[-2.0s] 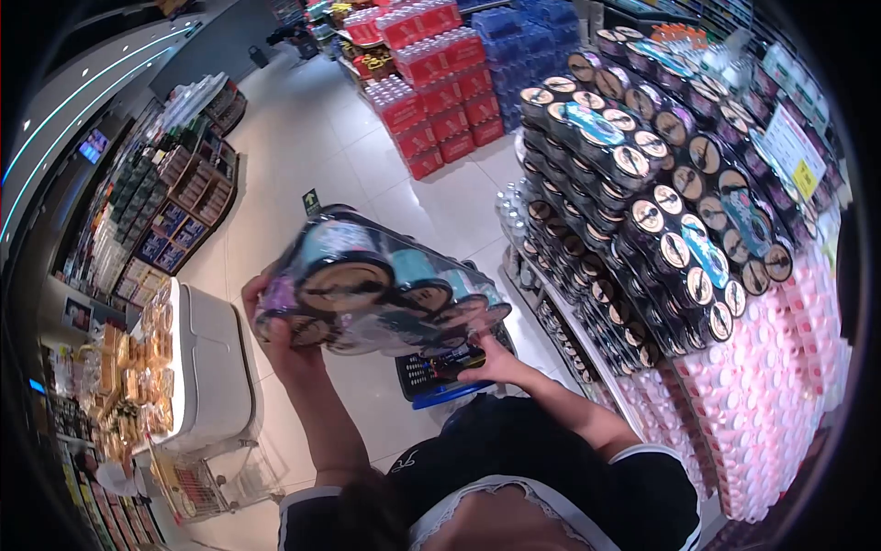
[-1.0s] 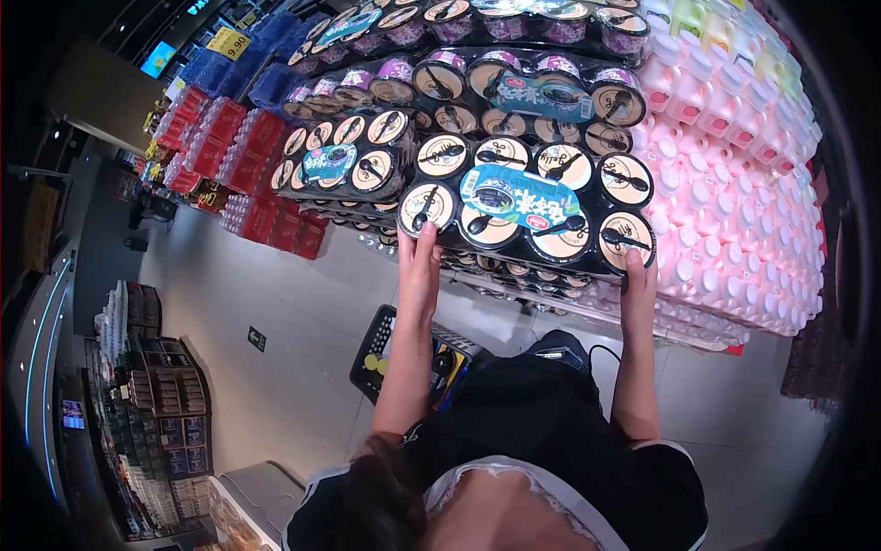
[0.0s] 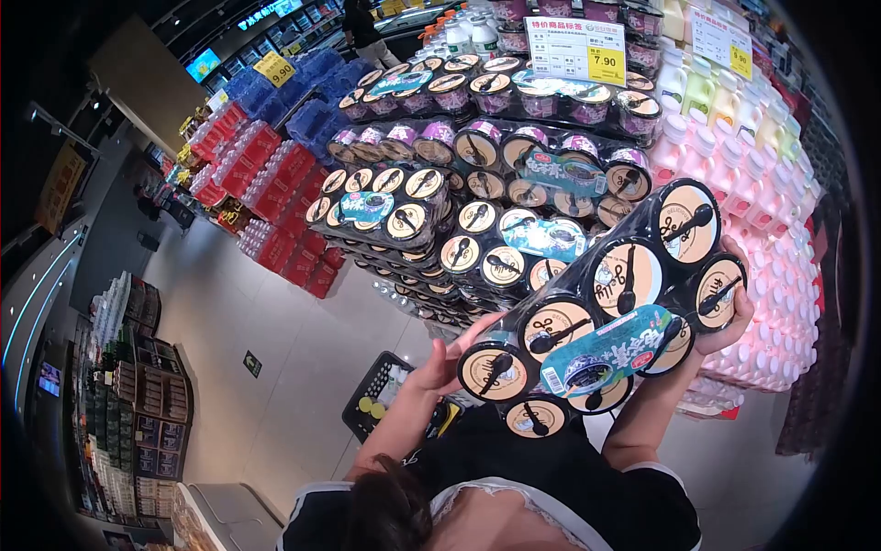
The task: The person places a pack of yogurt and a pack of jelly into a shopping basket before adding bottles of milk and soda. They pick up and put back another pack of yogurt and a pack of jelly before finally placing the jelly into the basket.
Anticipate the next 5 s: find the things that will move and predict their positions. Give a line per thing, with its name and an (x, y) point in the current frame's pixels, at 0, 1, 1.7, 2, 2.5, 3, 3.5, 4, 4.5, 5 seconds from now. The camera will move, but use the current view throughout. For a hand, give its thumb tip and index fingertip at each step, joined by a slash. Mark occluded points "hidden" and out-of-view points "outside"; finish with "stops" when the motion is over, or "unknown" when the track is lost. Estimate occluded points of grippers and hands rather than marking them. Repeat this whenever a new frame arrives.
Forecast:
shrink-wrapped pack of jelly cups: (606, 320) (565, 335) (573, 292) (572, 283) (555, 259) (533, 245) (534, 248) (533, 247) (531, 221) (531, 221)
black shopping basket cart with blue handle: (392, 402) (392, 402) (392, 402) (392, 402) (392, 402) (392, 402) (392, 402) (392, 402) (392, 402) (376, 414)
left hand: (433, 340)/(502, 313) (540, 408)/(554, 358) (571, 343)/(572, 324) (541, 317)/(562, 309) (534, 308)/(551, 303) (454, 278)/(486, 286) (469, 283)/(434, 255) (464, 286)/(441, 263) (449, 347)/(416, 316) (415, 461)/(416, 460)
right hand: (745, 289)/(726, 240) (676, 337)/(668, 281) (688, 324)/(690, 286) (625, 396)/(673, 340) (602, 325)/(643, 285) (584, 303)/(627, 260) (572, 315)/(606, 288) (581, 315)/(606, 294) (594, 344)/(651, 294) (420, 451)/(426, 443)

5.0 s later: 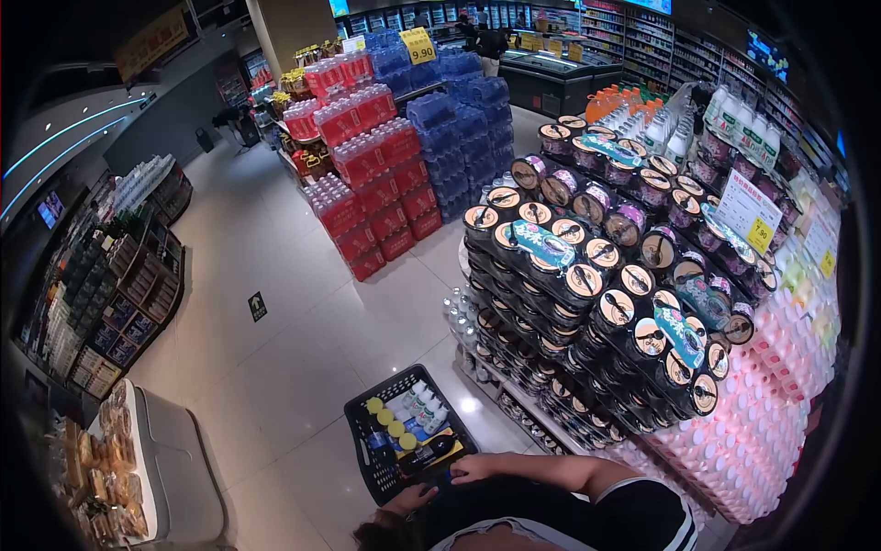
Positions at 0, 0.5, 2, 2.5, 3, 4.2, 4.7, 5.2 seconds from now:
black shopping basket cart with blue handle: (409, 430) (384, 414) (344, 303) (333, 276) (343, 260) (379, 218) (394, 204) (406, 192)
left hand: (437, 492)/(431, 489) (395, 461)/(393, 463) (343, 339)/(341, 342) (322, 302)/(321, 302) (319, 284)/(320, 284) (344, 233)/(341, 236) (363, 215)/(360, 220) (376, 200)/(373, 204)
right hand: (452, 485)/(455, 477) (422, 472)/(424, 465) (344, 356)/(354, 351) (317, 321)/(328, 315) (318, 293)/(329, 279) (339, 236)/(350, 237) (357, 219)/(368, 221) (369, 203)/(382, 206)

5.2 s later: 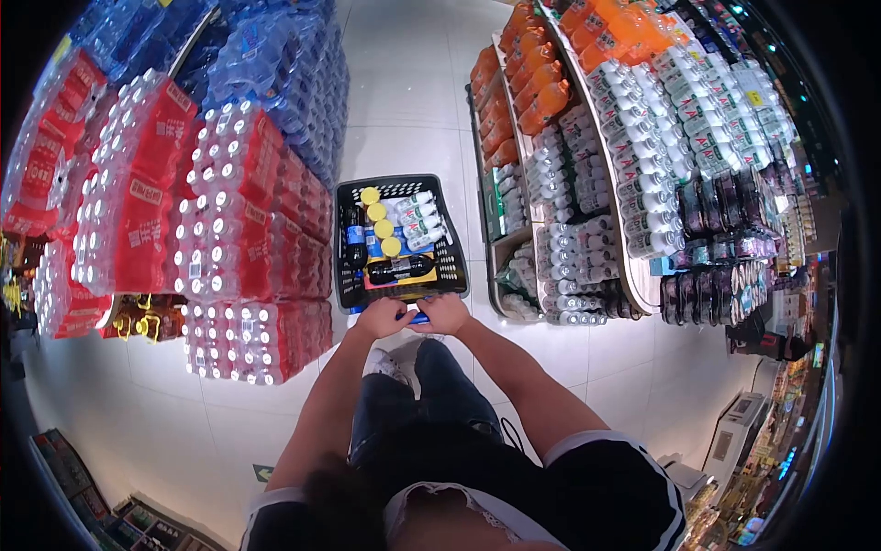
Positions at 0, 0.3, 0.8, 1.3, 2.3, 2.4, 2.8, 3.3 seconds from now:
black shopping basket cart with blue handle: (399, 241) (402, 211) (408, 165) (417, 128) (420, 90) (424, 87) (436, 70) (445, 55)
left hand: (414, 314)/(402, 319) (408, 286)/(394, 292) (403, 236)/(385, 249) (406, 185)/(386, 196) (412, 126)/(408, 125) (415, 120)/(411, 120) (420, 97)/(417, 98) (426, 77)/(424, 77)
right hand: (412, 330)/(426, 309) (405, 300)/(421, 284) (397, 246)/(411, 234) (398, 196)/(408, 196) (414, 148)/(430, 143) (417, 142)/(432, 138) (424, 115)/(438, 112) (432, 93)/(443, 89)

